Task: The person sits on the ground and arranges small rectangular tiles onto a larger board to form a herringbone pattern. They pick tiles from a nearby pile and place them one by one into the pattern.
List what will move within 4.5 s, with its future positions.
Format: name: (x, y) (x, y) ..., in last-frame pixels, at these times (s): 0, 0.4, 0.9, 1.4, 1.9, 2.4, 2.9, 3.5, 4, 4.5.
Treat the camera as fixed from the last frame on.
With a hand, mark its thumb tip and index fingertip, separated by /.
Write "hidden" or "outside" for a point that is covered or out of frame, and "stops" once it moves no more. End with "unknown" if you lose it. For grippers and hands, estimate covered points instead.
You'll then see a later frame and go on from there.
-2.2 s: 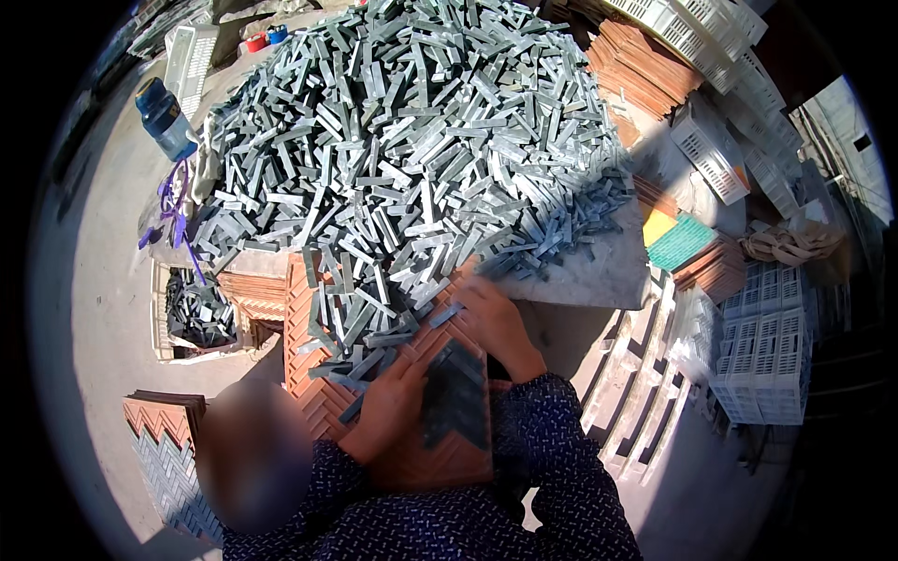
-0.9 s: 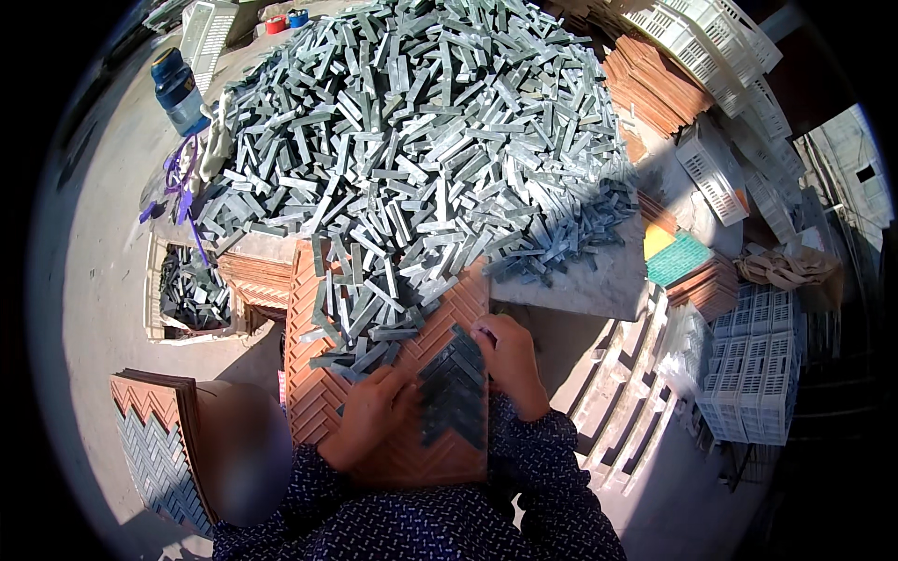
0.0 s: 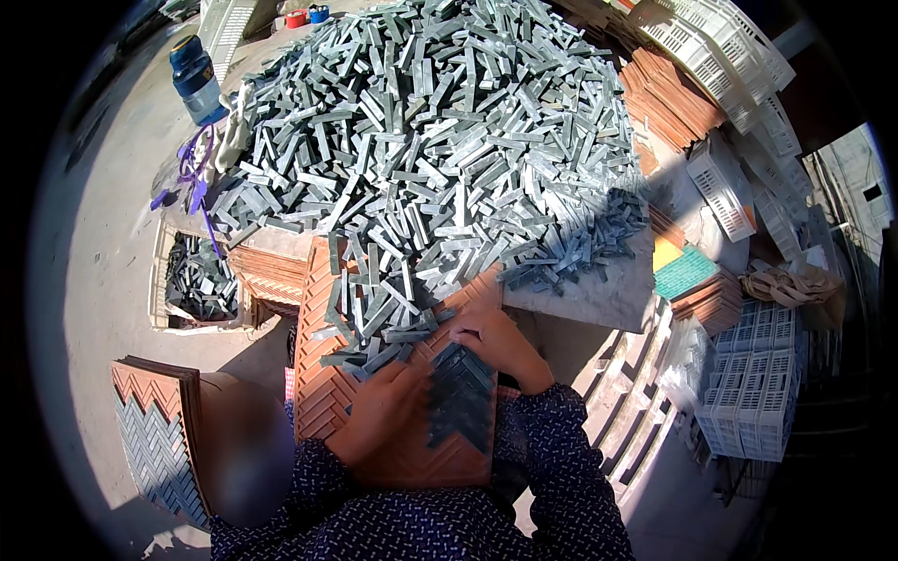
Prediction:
gray rectangular stone tile: hidden (490, 316) (463, 326) (445, 336) (446, 339) (448, 342) (448, 342) (448, 342) hidden hidden
gray rectangular stone tile: hidden hidden hidden hidden (433, 322) (480, 321) (474, 330) (474, 330) hidden hidden
gray rectangular stone tile: hidden hidden hidden hidden hidden hidden (489, 327) (451, 311) (444, 325) (446, 324)
left hand: (421, 388)/(423, 379) (426, 376)/(434, 362) (418, 379)/(425, 364) (428, 363)/(431, 350) (426, 355)/(435, 338) (429, 356)/(435, 343) (427, 357)/(434, 346) (431, 354)/(434, 343) (429, 349)/(431, 331) (428, 348)/(431, 335)
right hand: (457, 333)/(455, 329) (479, 318)/(480, 308) (482, 325)/(476, 310) (460, 327)/(454, 318) (435, 312)/(438, 301) (489, 329)/(488, 316) (481, 331)/(480, 323) (470, 312)/(469, 302) (454, 313)/(455, 306) (448, 287)/(460, 264)

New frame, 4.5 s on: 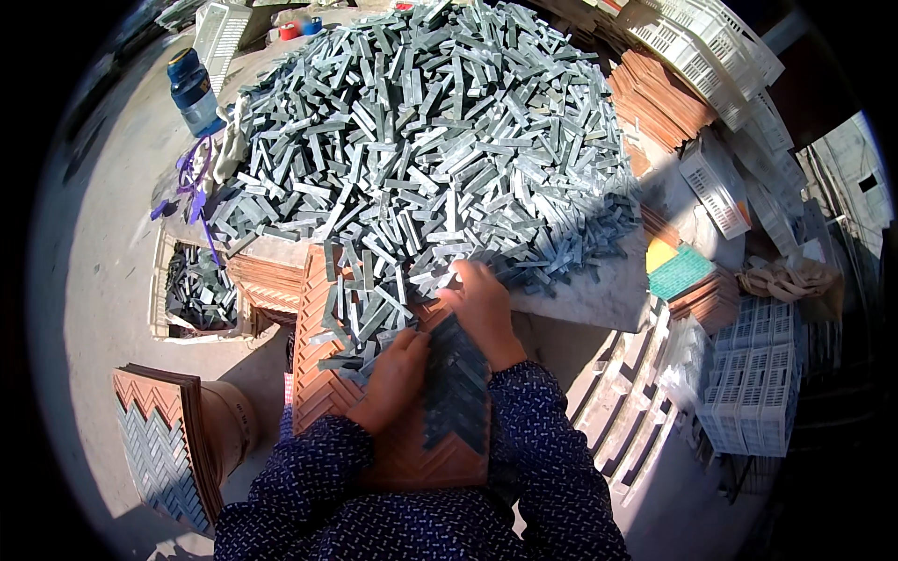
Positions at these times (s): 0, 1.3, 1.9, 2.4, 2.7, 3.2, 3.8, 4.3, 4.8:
gray rectangular stone tile: (452, 285) (477, 320) (473, 320) (471, 322) (471, 322) hidden hidden hidden hidden
gray rectangular stone tile: hidden hidden hidden hidden (467, 280) (464, 314) (441, 321) hidden hidden
left hand: (424, 351)/(427, 338) (430, 354)/(430, 339) (430, 354)/(430, 339) (427, 353)/(427, 339) (429, 354)/(431, 339) (430, 354)/(432, 340) (431, 355)/(432, 340) (416, 418)/(421, 401) (376, 409)/(374, 392)
right hand: (443, 291)/(455, 269) (489, 335)/(492, 324) (488, 328)/(487, 323) (464, 297)/(479, 292) (458, 290)/(474, 277) (488, 311)/(480, 305) (449, 312)/(457, 300) (417, 342)/(417, 328) (418, 343)/(413, 331)

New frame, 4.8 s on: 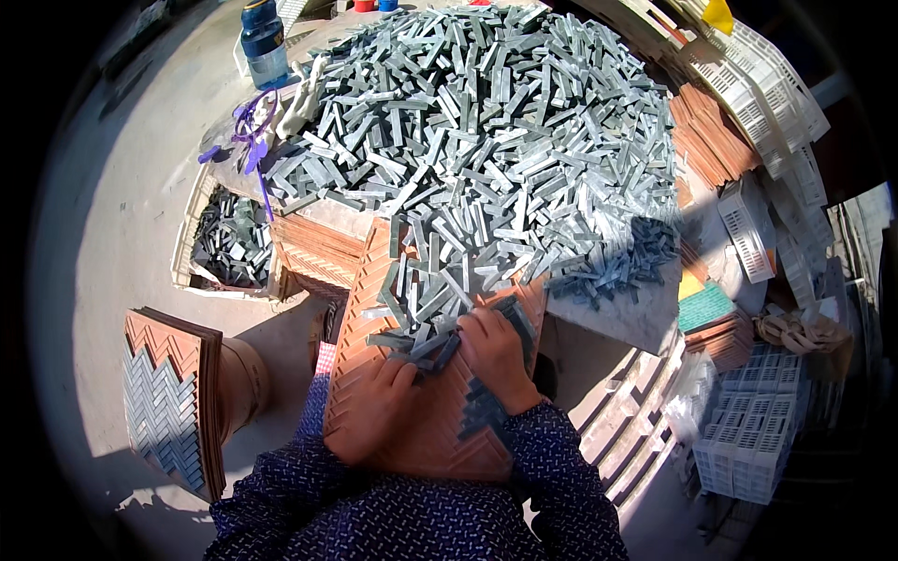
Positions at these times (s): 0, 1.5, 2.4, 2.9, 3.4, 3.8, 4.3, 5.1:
dark gray rectangular stone tile: (417, 374) (365, 391) (372, 398) (408, 421) stops
gray rectangular stone tile: (455, 337) (439, 402) (441, 421) (445, 429) stops
gray rectangular stone tile: hidden (411, 361) (411, 361) (411, 361) (411, 361) (411, 360) (448, 401) (450, 420)
left hand: (414, 392)/(415, 375) (362, 403)/(359, 384) (372, 408)/(369, 391) (405, 436)/(405, 417) (406, 433)/(405, 415) (403, 400)/(401, 388) (415, 395)/(412, 389) (417, 381)/(408, 370)
right hand: (465, 333)/(464, 320) (440, 412)/(441, 390) (441, 432)/(438, 411) (451, 418)/(454, 402) (448, 407)/(451, 394) (431, 376)/(428, 355) (459, 417)/(459, 402) (446, 393)/(450, 376)

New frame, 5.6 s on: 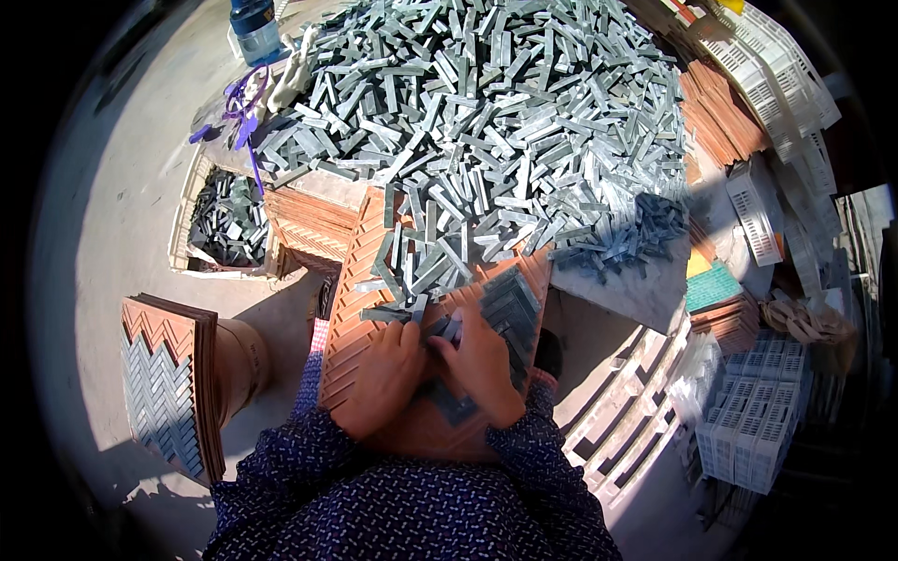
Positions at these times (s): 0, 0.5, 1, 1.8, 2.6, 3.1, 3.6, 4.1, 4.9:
dark gray rectangular stone tile: (417, 321) (420, 345) (405, 376) (414, 382) stops
gray rectangular stone tile: (449, 330) (446, 327) (446, 327) (446, 327) (443, 332) (444, 343) (444, 357) hidden hidden
left hand: (419, 354)/(414, 339) (397, 355)/(400, 341) (385, 390)/(386, 379) (394, 397)/(400, 378) (397, 395)/(407, 381) (393, 381)/(396, 369) (391, 377)/(394, 366) (415, 350)/(402, 337) (398, 393)/(399, 368)
right hand: (442, 336)/(456, 312) (448, 365)/(443, 344) (448, 377)/(440, 358) (434, 372)/(427, 361) (454, 334)/(443, 323) (442, 352)/(442, 329) (445, 364)/(442, 344) (428, 320)/(416, 306) (434, 342)/(428, 328)

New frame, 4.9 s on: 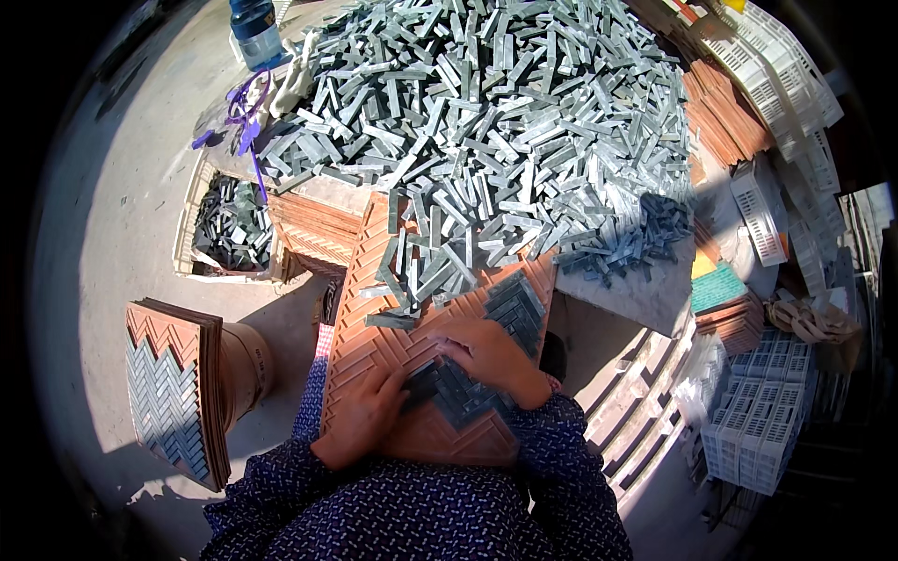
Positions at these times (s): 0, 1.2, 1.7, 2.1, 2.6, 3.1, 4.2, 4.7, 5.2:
dark gray rectangular stone tile: (391, 321) (394, 321) (413, 362) (422, 357) (427, 353) (427, 353) hidden hidden hidden
left hand: (403, 397)/(405, 373) (377, 332)/(386, 312) (399, 376)/(398, 357) (405, 376)/(406, 357) (414, 372)/(413, 358) (422, 300)/(423, 278) (394, 373)/(395, 354) (400, 367)/(404, 348) (415, 353)/(418, 338)
right hand: (439, 347)/(433, 333) (461, 355)/(463, 343) (460, 351)/(447, 330) (483, 344)/(477, 321) (475, 324)/(475, 306) (463, 298)/(473, 273) (461, 339)/(453, 317) (476, 346)/(472, 324) (458, 316)/(453, 301)

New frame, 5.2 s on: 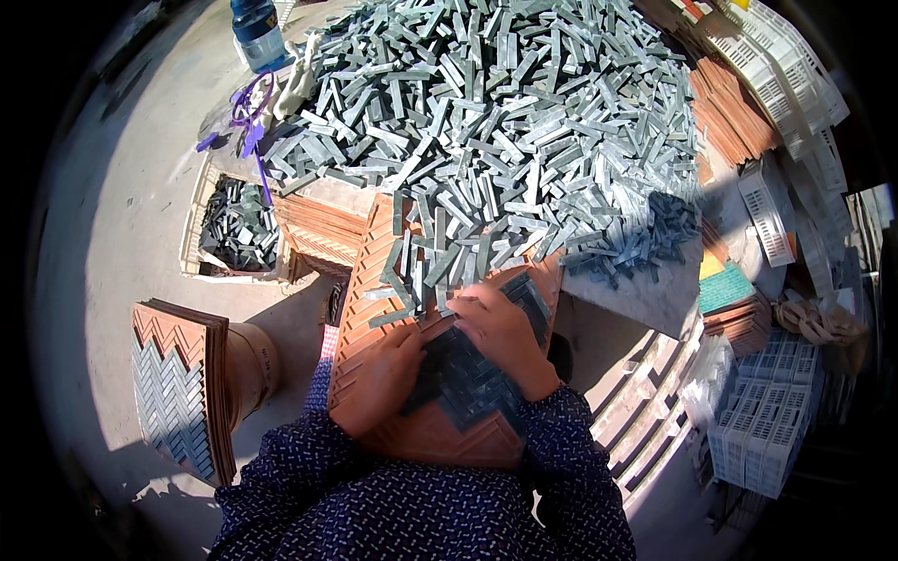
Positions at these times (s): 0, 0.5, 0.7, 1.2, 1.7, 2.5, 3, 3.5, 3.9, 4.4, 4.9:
gray rectangular stone tile: (390, 318) (394, 318) (393, 320) (409, 352) (424, 336) hidden hidden hidden hidden hidden hidden
left hand: (420, 356)/(423, 340) (384, 333)/(385, 309) (379, 338)/(377, 319) (396, 366)/(393, 350) (414, 353)/(415, 335) (367, 355)/(349, 325) (366, 375)/(342, 346) (365, 369)/(342, 340) (360, 373)/(340, 350) (352, 365)/(333, 340) (359, 368)/(342, 346)
right hand: (463, 319)/(458, 304) (466, 310)/(462, 298) (464, 309)/(462, 301) (464, 300)/(463, 298) (469, 319)/(466, 309) (546, 349)/(562, 327) (534, 354)/(551, 330) (533, 348)/(551, 325) (530, 356)/(547, 332) (523, 347)/(541, 325) (526, 344)/(542, 321)

